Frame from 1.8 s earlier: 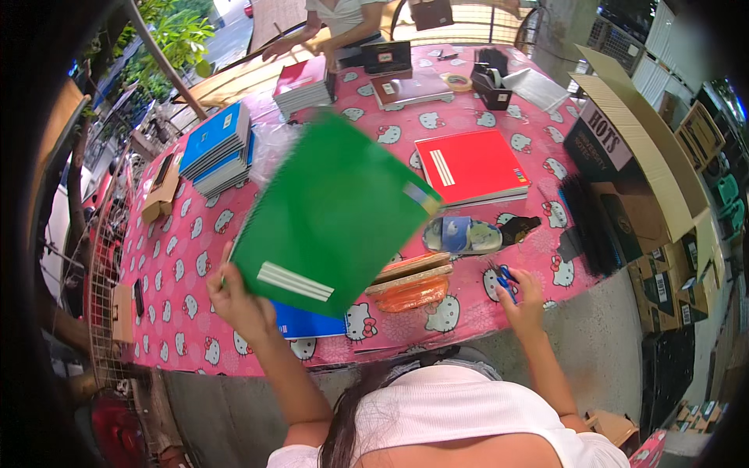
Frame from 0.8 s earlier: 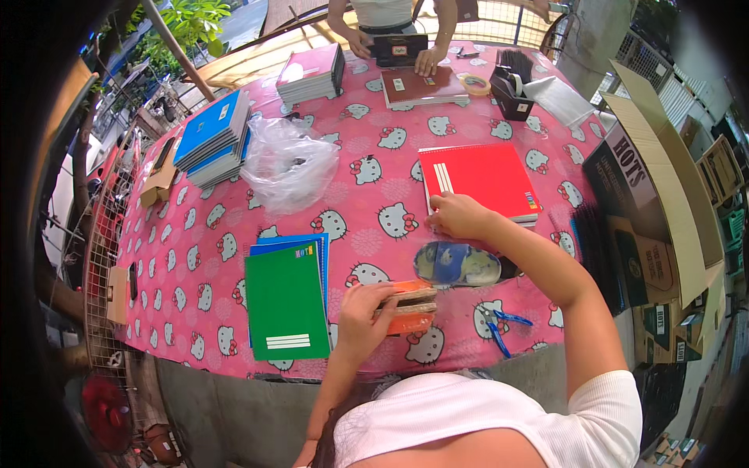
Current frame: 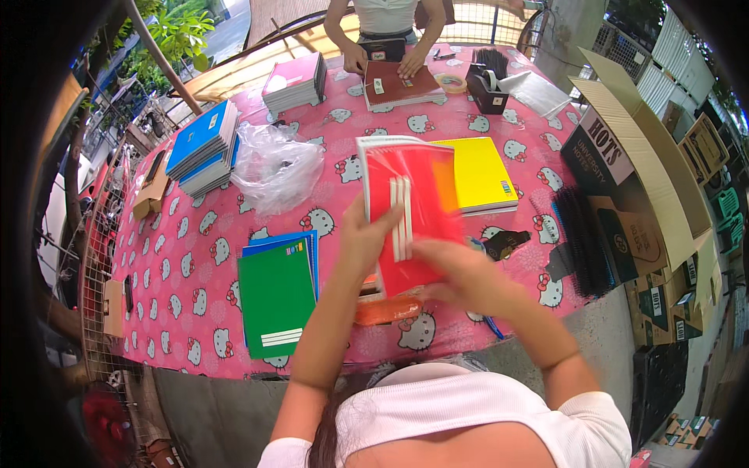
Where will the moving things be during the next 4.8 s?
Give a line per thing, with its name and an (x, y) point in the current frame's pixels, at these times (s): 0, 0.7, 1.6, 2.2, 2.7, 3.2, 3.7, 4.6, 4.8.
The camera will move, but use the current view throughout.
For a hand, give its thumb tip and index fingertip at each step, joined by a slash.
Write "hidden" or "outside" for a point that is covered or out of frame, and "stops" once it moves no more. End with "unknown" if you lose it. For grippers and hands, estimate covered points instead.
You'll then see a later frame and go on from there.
red notebook: (412, 216) (370, 288) (363, 282) (371, 286) (368, 289) (365, 289) (361, 292) (362, 291) (354, 294)
blue camouflage slide sandal: (446, 241) (446, 241) (446, 241) (446, 241) (446, 241) (446, 241) (438, 237) (452, 257) (455, 258)
black spiral binding coil: hidden hidden hidden (501, 286) (505, 284) (525, 282) (501, 283) (488, 284) (481, 290)
left hand: (391, 207)/(388, 195) (317, 297)/(278, 274) (432, 285)/(425, 269) (442, 291)/(432, 281) (434, 289)/(430, 277) (434, 292)/(430, 280) (431, 295)/(419, 280) (436, 298)/(421, 290) (432, 300)/(418, 293)
right hand: (432, 273)/(430, 241) (444, 290)/(444, 263) (516, 245)/(509, 228) (473, 289)/(468, 276) (466, 287)/(468, 269) (455, 284)/(462, 275) (469, 245)/(467, 231) (466, 252)/(461, 232) (474, 269)/(466, 250)

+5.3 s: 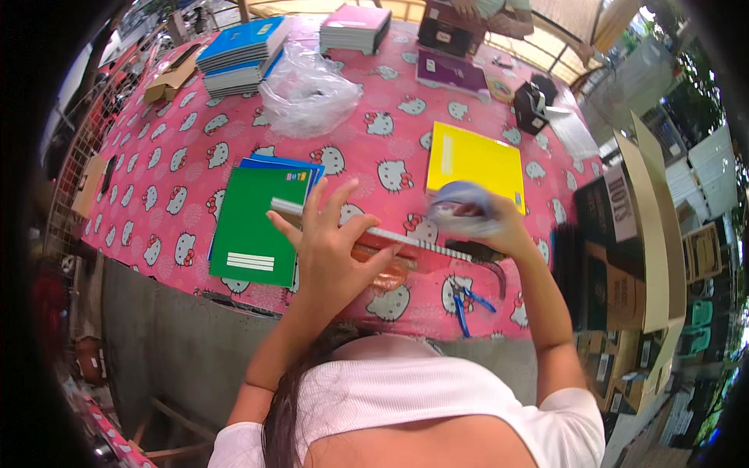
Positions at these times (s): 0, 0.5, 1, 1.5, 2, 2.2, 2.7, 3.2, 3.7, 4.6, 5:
red notebook: (374, 243) (373, 240) (374, 240) (371, 238) (372, 234) (369, 232) (425, 230) (454, 245) (202, 196) (244, 229) (244, 229)
blue camouflage slide sandal: (463, 211) (495, 193) (441, 183) (347, 187) (413, 209) (422, 218) stops
blue-handled cutting pliers: (466, 301) (466, 301) (466, 301) (466, 301) (466, 301) (466, 301) (421, 282) (413, 286) (461, 285) (482, 288) (482, 288)
black spiral binding coil: (474, 260) (465, 258) (432, 239) (402, 233) (379, 220) (375, 218) (433, 209) (459, 228) (198, 183) (288, 230) (288, 230)
left hand: (386, 245)/(371, 226) (385, 243)/(369, 222) (350, 229)/(320, 205) (324, 219)/(295, 188) (301, 206)/(295, 186) (296, 198)/(292, 184) (384, 205)/(372, 194) (401, 232)/(397, 227) (90, 228)/(90, 229) (375, 224)/(365, 186) (399, 255)/(402, 225)
right hand: (456, 230)/(454, 206) (448, 229)/(435, 198) (409, 220)/(396, 190) (378, 196)/(360, 167) (440, 229)/(440, 204) (455, 285)/(475, 258) (417, 303)/(442, 258) (433, 287)/(409, 269) (453, 290)/(467, 265) (439, 193)/(427, 182) (435, 190)/(424, 184)

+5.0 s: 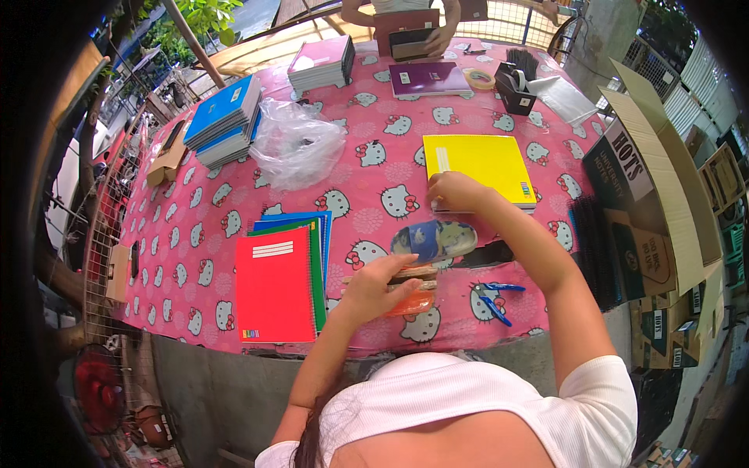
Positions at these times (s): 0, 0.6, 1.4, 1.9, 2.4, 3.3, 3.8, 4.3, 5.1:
yellow notebook: (480, 168) (461, 193) (376, 272) (392, 276) (384, 277) (388, 278) (399, 283) (396, 280) (384, 289)
wooden notebook stand with orange wrap: (406, 290) (396, 302) stops
black spiral binding coil: hidden hidden hidden hidden hidden (533, 251) (517, 272) (504, 280) (496, 291)
left hand: (416, 283)/(413, 254) (426, 182)/(429, 182) (319, 285)/(306, 272) (355, 285)/(300, 254) (441, 287)/(430, 242) (440, 278)/(440, 259) (458, 284)/(448, 271) (455, 282)/(449, 270) (451, 299)/(445, 283)
right hand: (442, 205)/(431, 202) (443, 246)/(422, 219) (451, 273)/(449, 265) (445, 287)/(453, 266) (542, 244)/(550, 240) (521, 253)/(519, 230) (499, 273)/(501, 254) (488, 281)/(484, 268) (467, 267)/(462, 250)

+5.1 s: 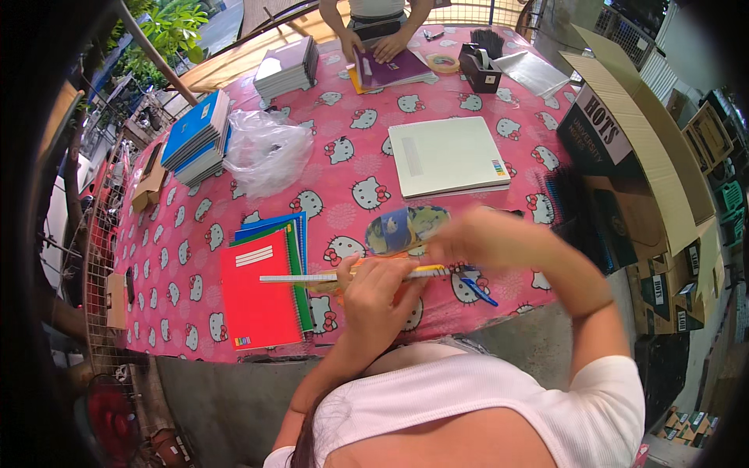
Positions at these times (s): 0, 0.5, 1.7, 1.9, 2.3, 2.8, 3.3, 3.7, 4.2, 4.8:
yellow notebook: (345, 276) (351, 273) (370, 264) (375, 262) (390, 253) (390, 255) (384, 252) (378, 251) (377, 251) (438, 238)
blue camouflage slide sandal: (406, 228) (518, 212) (435, 231) (435, 230) (429, 192) (381, 214) (316, 236) (362, 217) (395, 223) (395, 223)
blue-handled cutting pliers: (473, 283) (473, 283) (473, 283) (473, 283) (473, 283) (473, 283) (473, 283) (473, 283) (477, 287) (403, 313)
black spiral binding coil: (468, 269) (493, 259) (467, 261) (456, 257) (439, 235) (418, 246) (397, 242) (371, 236) (373, 234) (433, 226)
left hand: (423, 282)/(412, 266) (410, 272)/(392, 259) (383, 273)/(359, 263) (382, 275)/(362, 266) (355, 270)/(329, 256) (331, 274)/(308, 259) (316, 271)/(291, 254) (296, 272)/(278, 253) (295, 255)/(287, 243) (382, 264)/(370, 262)
right hand: (438, 249)/(431, 232) (454, 226)/(452, 198) (441, 239)/(428, 210) (433, 238)/(416, 201) (416, 234)/(407, 214) (386, 235)/(365, 209) (357, 228)/(333, 207) (405, 215)/(407, 198) (482, 295)/(489, 276) (405, 330)/(422, 291)

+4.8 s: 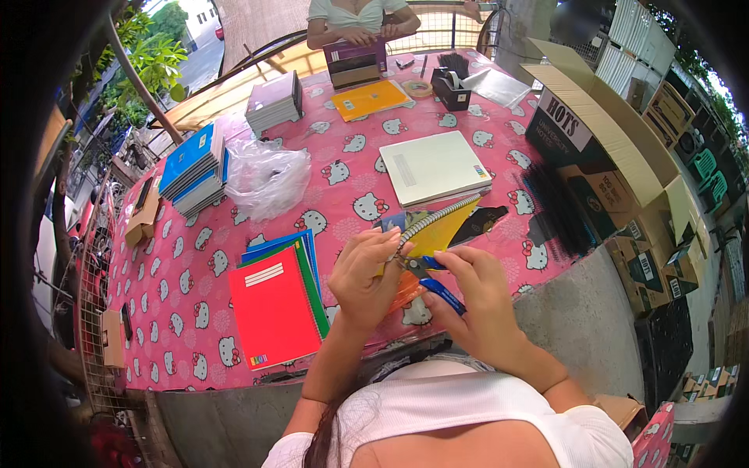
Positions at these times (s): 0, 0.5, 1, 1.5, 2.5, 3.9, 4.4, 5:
yellow notebook: (439, 230) (360, 235) (271, 313) stops
white notebook: (434, 166) (434, 166) (434, 166) (430, 160) (401, 190) (381, 257) (391, 253) (420, 228)
blue-handled cutting pliers: (431, 276) (466, 273) (487, 276) stops
black spiral binding coil: (435, 216) (346, 197) (235, 322) stops
left hand: (402, 245)/(394, 241) (264, 271)/(257, 272) (229, 353)/(221, 359) (396, 272)/(395, 262) (389, 199)/(381, 188) (341, 288)/(291, 265) (346, 277)/(305, 262) (432, 243)/(427, 231)
right hand: (432, 298)/(442, 256) (463, 287)/(466, 263) (413, 208)/(397, 200) (410, 202)/(396, 203) (442, 246)/(431, 214) (437, 255)/(438, 227) (425, 273)/(429, 249) (515, 195)/(515, 193)

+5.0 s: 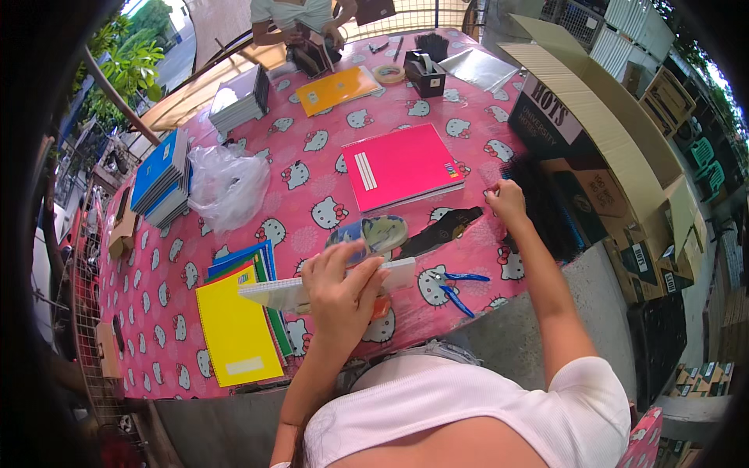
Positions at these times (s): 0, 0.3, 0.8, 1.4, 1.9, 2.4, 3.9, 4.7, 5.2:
white notebook: (328, 287) (322, 284) (322, 285) (324, 288) (320, 291) (323, 295) (343, 290) (329, 291) (330, 298)
blue camouflage slide sandal: (369, 235) (369, 235) (369, 235) (369, 235) (369, 235) (362, 233) (368, 215) (297, 245) (363, 235)
black spiral binding coil: (503, 205) (444, 255) (443, 255) (453, 260) (456, 263) (453, 275) (405, 269) (342, 272) (335, 278)
left hand: (378, 270)/(373, 256) (392, 271)/(383, 260) (399, 273)/(386, 266) (381, 277)/(371, 266) (384, 284)/(376, 272) (397, 288)/(377, 280) (328, 292)/(300, 283) (274, 295)/(246, 278) (261, 299)/(253, 288)
right hand: (494, 192)/(495, 189) (435, 262)/(422, 241) (432, 268)/(421, 251) (427, 266)/(422, 251) (414, 270)/(412, 257) (396, 240)/(394, 227) (378, 248)/(352, 226) (325, 247)/(293, 230) (413, 256)/(409, 223)

